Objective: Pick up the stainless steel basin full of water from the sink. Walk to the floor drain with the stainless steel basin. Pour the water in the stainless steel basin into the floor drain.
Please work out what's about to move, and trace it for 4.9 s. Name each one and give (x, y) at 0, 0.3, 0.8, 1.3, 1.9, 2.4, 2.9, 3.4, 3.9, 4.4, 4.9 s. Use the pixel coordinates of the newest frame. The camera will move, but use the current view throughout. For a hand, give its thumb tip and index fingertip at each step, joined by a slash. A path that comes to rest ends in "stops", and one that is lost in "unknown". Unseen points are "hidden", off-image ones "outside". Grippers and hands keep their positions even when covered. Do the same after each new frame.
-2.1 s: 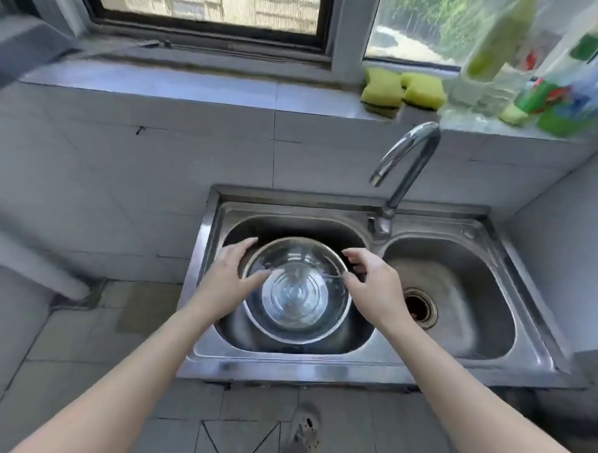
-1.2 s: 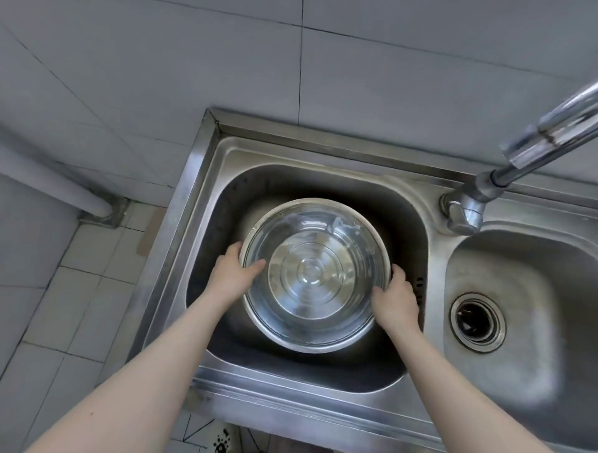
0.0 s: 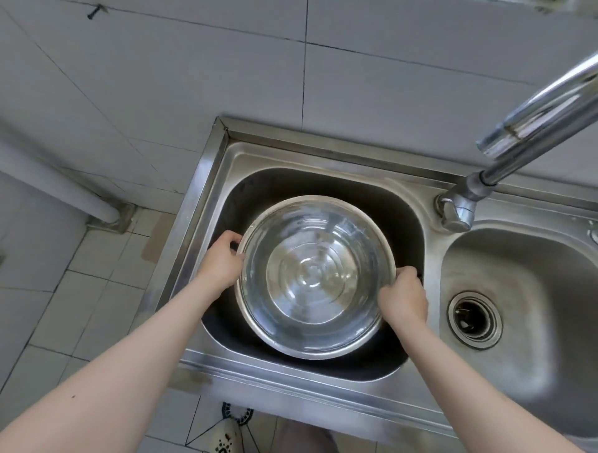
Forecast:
round stainless steel basin: (316, 276) (319, 271) (298, 321) outside outside outside outside outside outside outside outside
left hand: (246, 250)/(246, 241) (238, 239)/(238, 226) (180, 269)/(192, 243) (84, 400)/(108, 355) outside outside outside outside outside outside outside
right hand: (389, 290)/(395, 275) (404, 283)/(408, 270) (430, 352)/(426, 326) outside outside outside outside outside outside outside outside

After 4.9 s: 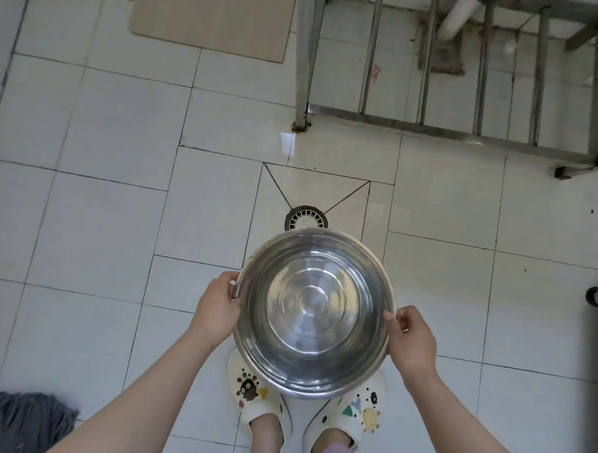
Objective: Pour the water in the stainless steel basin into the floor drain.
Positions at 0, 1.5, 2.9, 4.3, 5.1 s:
round stainless steel basin: (314, 312) (314, 299) (317, 304) stops
left hand: (237, 295)/(244, 276) (241, 279)/(248, 263) (244, 281)/(252, 264) (251, 282)/(252, 267) (254, 281)/(254, 268)
right hand: (389, 312)/(393, 328) (386, 301)/(389, 316) (389, 306)/(393, 321) stops

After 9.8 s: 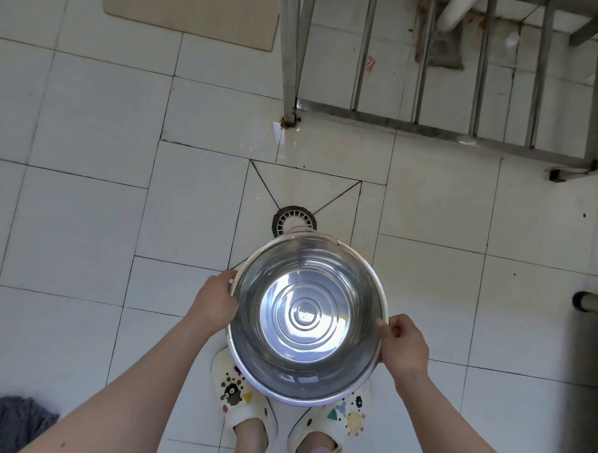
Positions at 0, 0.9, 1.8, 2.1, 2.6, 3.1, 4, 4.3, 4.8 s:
left hand: (237, 292)/(245, 276) (235, 295)/(244, 279) (231, 297)/(241, 279) stops

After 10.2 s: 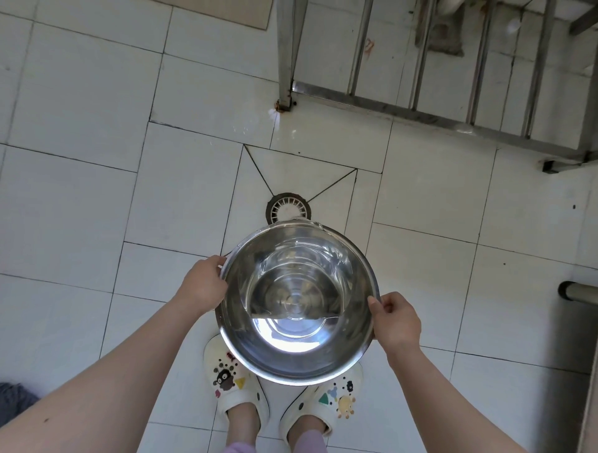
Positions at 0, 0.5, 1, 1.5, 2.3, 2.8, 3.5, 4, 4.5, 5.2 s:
round stainless steel basin: (297, 302) (297, 302) (296, 298) (296, 296) (291, 298) (292, 300) (291, 295) (291, 298) (292, 296) (292, 286)
left hand: (223, 276)/(226, 260) (222, 277)/(226, 262) (223, 276)/(228, 261) (222, 275)/(229, 261) (216, 278)/(223, 262) (221, 277)/(225, 263) (216, 272)/(224, 260) (214, 277)/(225, 263) (218, 272)/(226, 259) (218, 263)/(228, 259)
right hand: (372, 297)/(376, 312) (372, 294)/(376, 309) (373, 291)/(376, 305) (371, 287)/(374, 301) (368, 288)/(372, 301) (370, 289)/(373, 303) (368, 284)/(371, 298) (370, 286)/(372, 300) (371, 283)/(372, 296) (376, 283)/(368, 288)

